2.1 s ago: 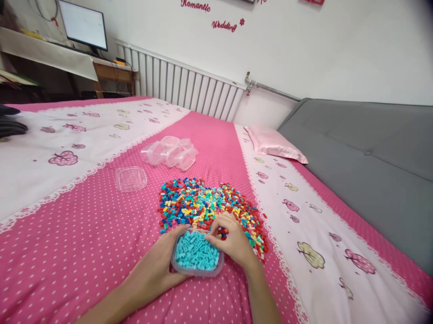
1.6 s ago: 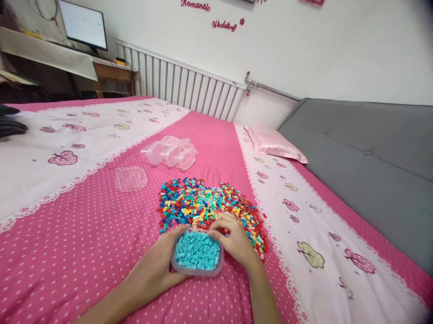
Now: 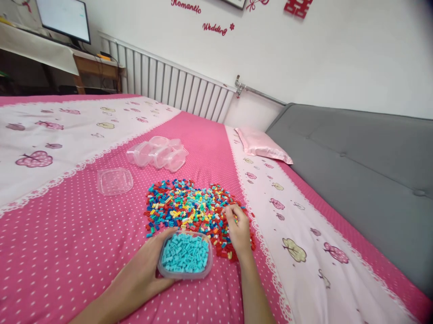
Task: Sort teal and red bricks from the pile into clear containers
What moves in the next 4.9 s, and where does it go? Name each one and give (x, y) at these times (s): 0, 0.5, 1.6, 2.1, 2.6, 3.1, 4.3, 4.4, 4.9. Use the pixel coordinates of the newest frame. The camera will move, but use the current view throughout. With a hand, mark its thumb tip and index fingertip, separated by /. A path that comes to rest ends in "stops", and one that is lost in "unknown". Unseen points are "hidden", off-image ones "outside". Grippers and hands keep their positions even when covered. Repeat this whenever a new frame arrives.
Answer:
right hand: (220, 212)/(218, 224) (227, 204)/(227, 209) (189, 243)/(195, 246) (193, 247)/(194, 247) (201, 239)/(195, 247) (256, 204)/(247, 205) (227, 205)/(225, 208) (227, 204)/(225, 208) (234, 204)/(231, 205)

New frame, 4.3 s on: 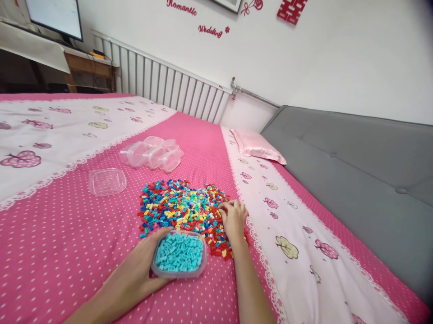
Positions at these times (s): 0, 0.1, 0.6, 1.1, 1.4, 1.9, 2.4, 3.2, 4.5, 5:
small teal brick: hidden hidden (223, 207) (195, 232) hidden hidden hidden hidden hidden hidden
left hand: (168, 267)/(168, 232) (167, 267)/(168, 232) (168, 268)/(169, 233) (169, 270)/(171, 233) (168, 271)/(170, 233) (169, 271)/(170, 234) (169, 270)/(170, 233) (168, 272)/(175, 241) (168, 272)/(174, 242) (171, 271)/(175, 237)
right hand: (220, 205)/(218, 208) (220, 205)/(218, 208) (226, 205)/(223, 205) (194, 231)/(198, 234) (185, 240)/(189, 243) (186, 239)/(185, 241) (185, 245)/(187, 247) (192, 232)/(195, 240) (192, 240)/(193, 254) (196, 249)/(202, 264)

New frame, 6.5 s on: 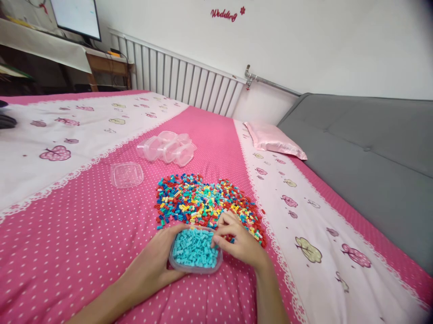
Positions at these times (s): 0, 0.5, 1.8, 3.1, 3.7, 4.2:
left hand: (187, 263)/(189, 230) (188, 261)/(191, 230) (186, 261)/(189, 229) (183, 254)/(185, 226) (183, 254)/(184, 225) (185, 259)/(188, 230)
right hand: (210, 237)/(211, 250) (214, 229)/(214, 243) (217, 228)/(217, 241) (239, 204)/(237, 202) (237, 204)/(234, 203) (218, 202)/(217, 205)

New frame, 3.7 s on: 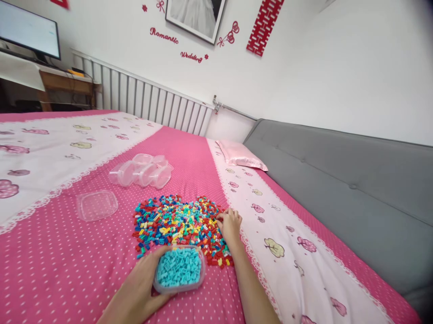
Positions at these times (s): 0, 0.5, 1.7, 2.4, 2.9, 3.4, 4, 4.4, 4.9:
clear container of teal bricks: (179, 269) (181, 272) (182, 280) (183, 279) (183, 276) (183, 276) (181, 276) stops
left hand: (168, 282)/(169, 250) (172, 286)/(173, 253) (178, 301)/(172, 251) (181, 298)/(182, 263) (180, 292)/(179, 260) (179, 293)/(178, 257) (178, 292)/(176, 257) (173, 287)/(174, 253) (171, 286)/(172, 252)
right hand: (217, 220)/(215, 219) (200, 221)/(199, 223) (176, 259)/(175, 267) (186, 252)/(186, 261) (188, 249)/(185, 258) (188, 248)/(184, 257) (188, 259)/(186, 270) (234, 218)/(227, 222) (219, 207)/(221, 209)

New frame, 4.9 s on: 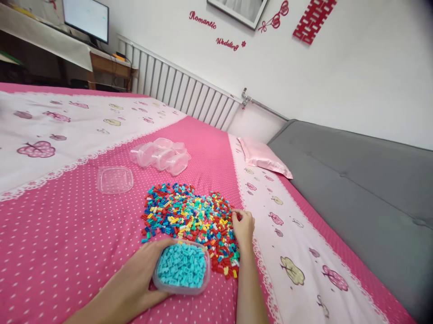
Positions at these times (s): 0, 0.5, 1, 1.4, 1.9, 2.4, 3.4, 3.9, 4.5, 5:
small teal brick: hidden hidden hidden (231, 208) (219, 216) hidden hidden hidden hidden hidden
left hand: (169, 278)/(175, 243) (170, 274)/(177, 241) (169, 276)/(175, 241) (172, 277)/(176, 242) (167, 276)/(174, 241) (158, 283)/(176, 242) stops
right hand: (232, 205)/(234, 208) (232, 213)/(229, 209) (230, 212)/(229, 213) (233, 207)/(231, 210) (220, 217)/(221, 219) (184, 259)/(183, 258) (171, 272)/(166, 276) (179, 269)/(176, 277) (189, 255)/(183, 260) (194, 244)/(184, 244)

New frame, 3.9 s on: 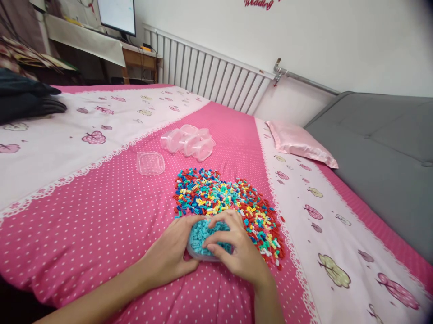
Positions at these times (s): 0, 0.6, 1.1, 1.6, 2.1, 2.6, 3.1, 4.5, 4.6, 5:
left hand: (192, 252)/(206, 221) (191, 252)/(206, 221) (191, 252)/(207, 222) (191, 250)/(203, 223) (190, 250)/(202, 225) (189, 250)/(203, 225) (188, 250)/(207, 227) (191, 240)/(204, 216) stops
right hand: (207, 244)/(205, 251) (216, 233)/(211, 237) (221, 224)/(211, 223) (225, 219)/(218, 222) (230, 217)/(225, 224) (233, 223)/(232, 234) (232, 225)/(232, 236) (266, 196)/(258, 199) (255, 190)/(254, 194) (245, 190)/(250, 187)

